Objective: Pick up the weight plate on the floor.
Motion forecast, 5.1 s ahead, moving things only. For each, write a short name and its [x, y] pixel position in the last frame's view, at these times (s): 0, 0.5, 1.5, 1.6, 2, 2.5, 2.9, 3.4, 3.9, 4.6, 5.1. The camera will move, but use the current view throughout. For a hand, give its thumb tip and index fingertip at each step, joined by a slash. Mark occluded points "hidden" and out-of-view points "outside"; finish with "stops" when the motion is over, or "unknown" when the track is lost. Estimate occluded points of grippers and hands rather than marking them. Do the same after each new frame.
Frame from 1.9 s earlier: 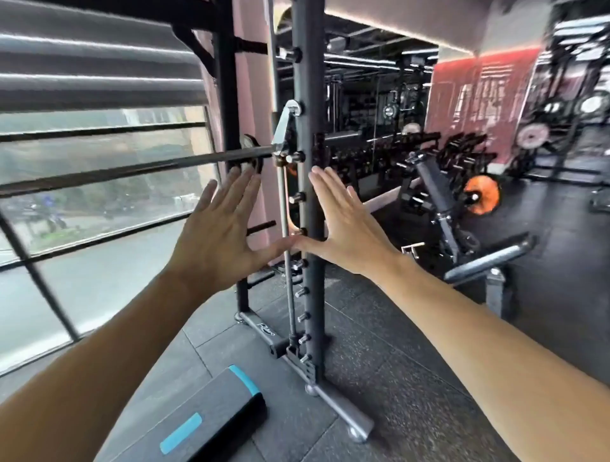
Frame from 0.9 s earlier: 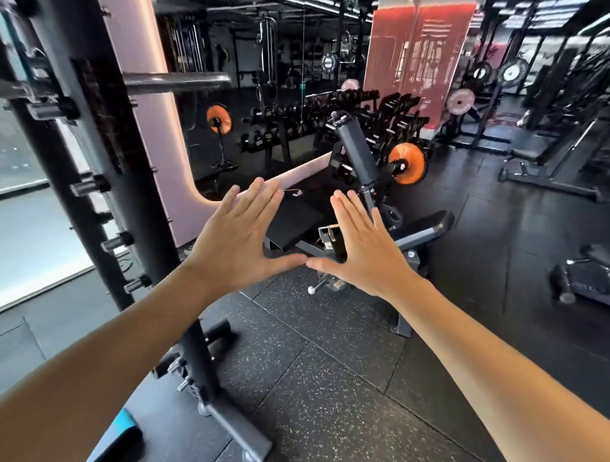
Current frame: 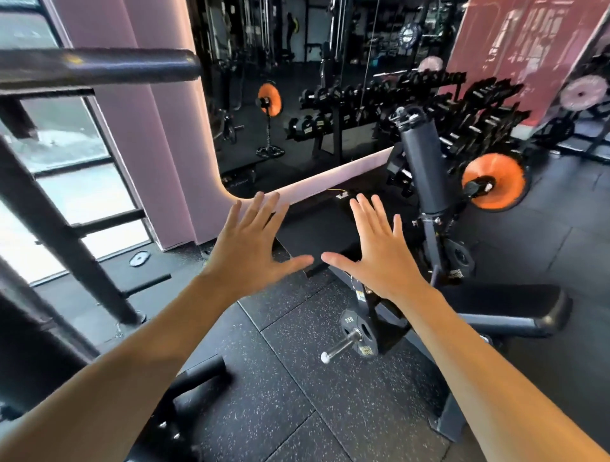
black 5 kg weight plate: hidden [218, 250] [218, 250] [218, 250] [218, 250] [218, 250] [218, 250] [218, 250] [214, 251] [215, 244] [199, 229]
left hand: [312, 254]/[286, 198] [278, 194]/[250, 164] [228, 134]/[203, 118] [230, 132]/[205, 118] [228, 133]/[205, 126] [195, 145]/[179, 147] [186, 175]/[171, 177] [203, 231]/[198, 237] [210, 252]/[211, 256] [212, 244]/[213, 247] [199, 230]/[195, 231]
right hand: [325, 249]/[355, 196] [296, 198]/[308, 165] [228, 133]/[232, 116] [231, 130]/[232, 114] [229, 132]/[227, 120] [199, 143]/[201, 136] [187, 166]/[184, 162] [200, 221]/[194, 218] [212, 252]/[204, 247] [214, 241]/[205, 240] [198, 227]/[197, 228]

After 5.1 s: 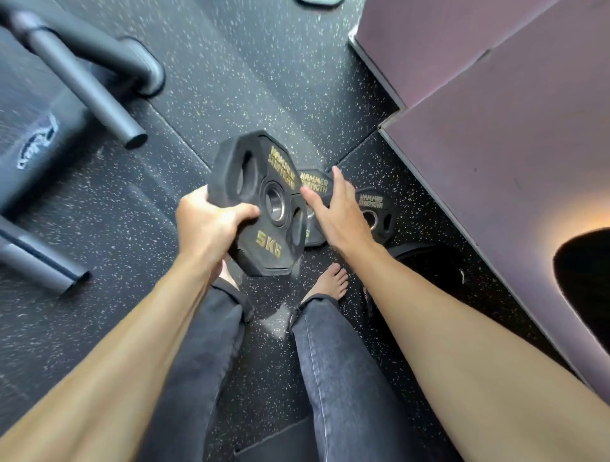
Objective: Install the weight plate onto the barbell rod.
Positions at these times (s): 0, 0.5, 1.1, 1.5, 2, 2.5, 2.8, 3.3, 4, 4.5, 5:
black 5 kg weight plate: [267, 203] outside hidden hidden hidden hidden hidden hidden hidden hidden hidden
right hand: [302, 183]/[335, 161] outside unknown

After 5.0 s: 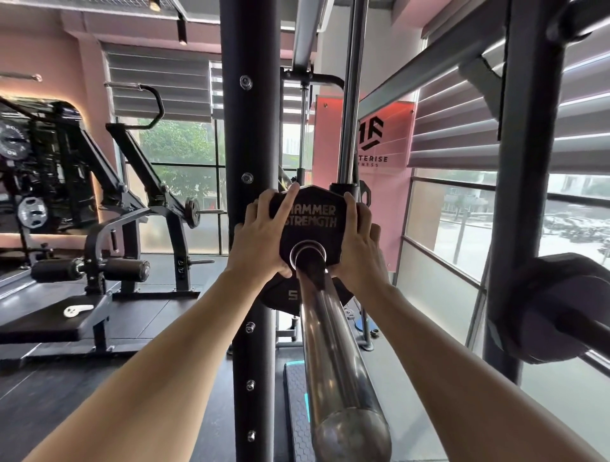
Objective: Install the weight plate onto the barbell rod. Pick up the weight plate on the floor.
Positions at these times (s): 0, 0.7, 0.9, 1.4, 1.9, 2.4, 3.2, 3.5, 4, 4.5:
black 5 kg weight plate: [308, 253] [310, 257] [313, 257] [343, 268] stops
left hand: [292, 279]/[293, 186] [291, 274]/[284, 191] [291, 237]/[287, 185] [573, 248]/[508, 165] outside outside outside outside outside outside
right hand: [321, 271]/[348, 194] [326, 279]/[343, 192] [334, 265]/[358, 186] [556, 246]/[582, 186] outside outside outside outside outside outside

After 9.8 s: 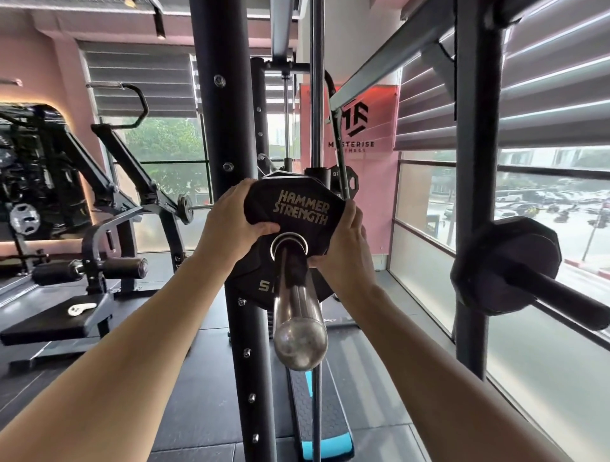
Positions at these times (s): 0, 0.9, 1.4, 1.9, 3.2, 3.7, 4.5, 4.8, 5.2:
left hand: [279, 227]/[257, 181] [355, 218]/[334, 178] outside outside outside outside outside outside outside
right hand: [300, 261]/[345, 201] [373, 222]/[392, 195] outside outside outside outside outside outside outside

